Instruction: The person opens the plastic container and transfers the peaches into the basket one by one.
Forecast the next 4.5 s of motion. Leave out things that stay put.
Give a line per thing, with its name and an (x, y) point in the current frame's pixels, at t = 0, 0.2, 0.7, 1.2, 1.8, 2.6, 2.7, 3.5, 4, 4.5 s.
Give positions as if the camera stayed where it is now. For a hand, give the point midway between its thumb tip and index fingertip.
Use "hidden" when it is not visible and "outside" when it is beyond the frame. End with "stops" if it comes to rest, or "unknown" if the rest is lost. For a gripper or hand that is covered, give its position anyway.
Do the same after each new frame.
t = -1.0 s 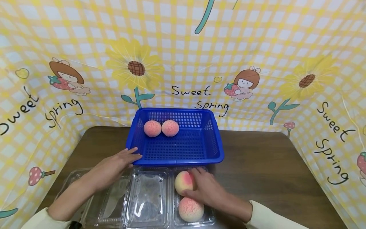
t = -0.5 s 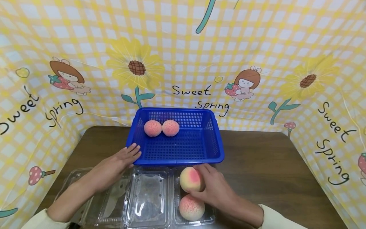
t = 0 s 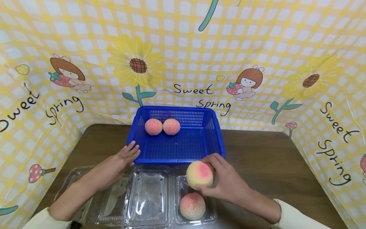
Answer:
yellow peach with pink tip: (200, 176) (196, 168) (186, 152) (175, 137) (163, 125) (156, 133) (155, 133) (152, 140) stops
right hand: (192, 175) (189, 168) (180, 150) (168, 135) (157, 124) (148, 131) (147, 131) (142, 138) (143, 137) (152, 142)

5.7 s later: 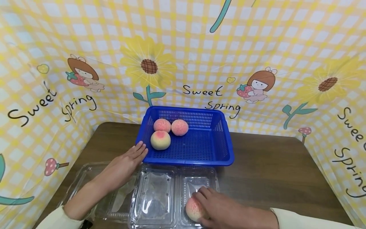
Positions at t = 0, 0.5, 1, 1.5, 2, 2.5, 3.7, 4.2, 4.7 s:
speckled pink and cream peach: (197, 209) (197, 201) (198, 201) (202, 198) (207, 194) (210, 180) (197, 132) (184, 128) (179, 128)
right hand: (188, 206) (189, 201) (190, 200) (193, 198) (198, 195) (202, 181) (189, 133) (177, 129) (172, 128)

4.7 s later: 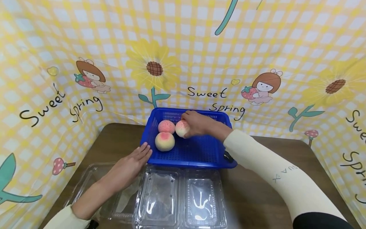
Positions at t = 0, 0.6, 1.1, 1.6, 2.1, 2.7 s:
speckled pink and cream peach: (184, 129) (181, 135) (184, 141) stops
right hand: (176, 130) (173, 135) (176, 141) stops

